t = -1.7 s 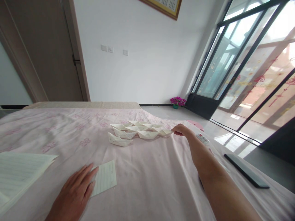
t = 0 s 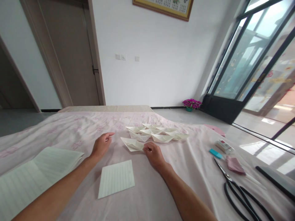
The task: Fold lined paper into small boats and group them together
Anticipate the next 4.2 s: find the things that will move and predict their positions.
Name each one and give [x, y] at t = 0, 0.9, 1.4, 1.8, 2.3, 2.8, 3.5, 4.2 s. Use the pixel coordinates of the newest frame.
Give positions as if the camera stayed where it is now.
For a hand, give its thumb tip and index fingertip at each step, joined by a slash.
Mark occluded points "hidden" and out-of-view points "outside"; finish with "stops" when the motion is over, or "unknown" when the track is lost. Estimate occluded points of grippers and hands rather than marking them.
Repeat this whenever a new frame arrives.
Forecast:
small paper boat: [133, 145] [135, 157] [134, 157] [134, 156] [134, 156] [134, 153] [148, 143] [154, 145]
left hand: [111, 137]/[114, 134] [133, 137]/[135, 136] [132, 138]/[133, 138] [133, 137]/[134, 138] [132, 137]/[133, 139] [132, 138]/[134, 138] [121, 150]/[124, 148] [115, 180]/[120, 173]
right hand: [147, 151]/[144, 151] [151, 152]/[147, 152] [151, 153]/[147, 151] [152, 153]/[147, 151] [151, 153]/[147, 151] [151, 152]/[146, 150] [162, 146]/[159, 144] [169, 147]/[166, 145]

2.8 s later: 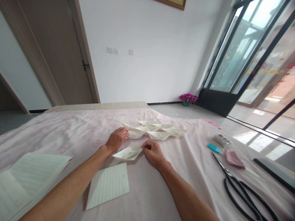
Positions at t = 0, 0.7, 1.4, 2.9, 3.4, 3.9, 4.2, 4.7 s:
folded lined paper: [109, 185] [109, 185] [109, 185] [109, 185] [109, 185] [105, 208] [100, 209] [99, 206]
small paper boat: [129, 153] [144, 142] [150, 143] stops
left hand: [126, 137]/[129, 136] [113, 151]/[117, 149] [106, 187]/[112, 177] [107, 186]/[113, 176] [108, 185]/[113, 176] [102, 188]/[107, 177] [90, 208]/[93, 186] [83, 196]/[89, 182]
right hand: [147, 151]/[142, 149] [159, 144]/[156, 142] [167, 145]/[163, 143] [164, 145]/[160, 140] [155, 156]/[148, 149] [124, 180]/[122, 175] [125, 179]/[124, 176] [123, 181]/[122, 180]

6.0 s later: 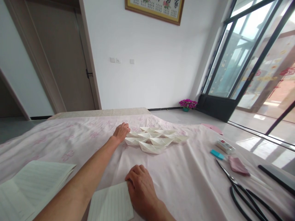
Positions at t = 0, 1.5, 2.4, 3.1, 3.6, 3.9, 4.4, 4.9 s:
folded lined paper: [111, 204] [111, 204] [111, 204] [111, 204] [111, 204] [110, 209] [111, 218] outside
left hand: [128, 132]/[128, 134] [127, 133]/[127, 135] [126, 134]/[128, 136] [123, 131]/[128, 131] [111, 138]/[117, 134] [102, 181]/[105, 171] [93, 215]/[94, 203] outside/[89, 214]
right hand: [130, 182]/[126, 183] [131, 181]/[126, 183] [131, 181]/[126, 183] [131, 181]/[127, 182] [131, 180]/[127, 183] [127, 185]/[126, 185] [126, 191]/[124, 188] [119, 218]/[121, 203]

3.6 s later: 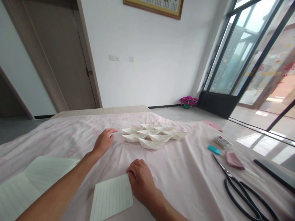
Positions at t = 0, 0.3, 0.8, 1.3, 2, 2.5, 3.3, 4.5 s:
folded lined paper: [112, 196] [111, 198] [113, 206] [113, 219] outside [94, 205] [105, 184] [105, 185]
left hand: [112, 135]/[117, 131] [104, 174]/[107, 165] [96, 203]/[97, 193] [96, 220]/[93, 202] [86, 213]/[90, 212] [65, 204]/[72, 203] [96, 210]/[103, 218] [77, 196]/[81, 193]
right hand: [130, 173]/[127, 176] [127, 177]/[126, 177] [126, 183]/[124, 180] [120, 205]/[121, 192] [111, 213]/[109, 213] [105, 206]/[110, 193] [99, 206]/[105, 211] [119, 186]/[120, 190]

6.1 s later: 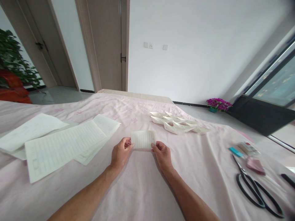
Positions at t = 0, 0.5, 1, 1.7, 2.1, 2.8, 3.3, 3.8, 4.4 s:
folded lined paper: [143, 139] [143, 139] [135, 136] [142, 144] [140, 139] stops
left hand: [132, 145]/[131, 141] [132, 144]/[130, 140] [132, 145]/[136, 142] [137, 154]/[141, 148] [132, 152]/[136, 148] [127, 150]/[134, 148] stops
right hand: [153, 144]/[152, 146] [153, 144]/[152, 146] [152, 146]/[153, 135] [153, 156]/[146, 151] [147, 149]/[148, 155] [147, 151]/[146, 150] [146, 153]/[139, 152] [146, 155]/[138, 154] [151, 146]/[148, 143]

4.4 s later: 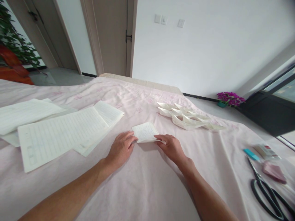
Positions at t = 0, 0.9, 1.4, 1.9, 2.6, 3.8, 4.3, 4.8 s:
left hand: [131, 143]/[138, 140] [133, 138]/[137, 139] [134, 140]/[137, 140] [142, 148]/[143, 148] [137, 148]/[142, 148] [137, 153]/[144, 149] stops
right hand: [158, 141]/[154, 137] [164, 136]/[160, 135] [161, 139]/[161, 141] [155, 152]/[149, 149] [157, 143]/[160, 149] [158, 143]/[157, 145] [158, 144]/[157, 144] [160, 145]/[159, 148]

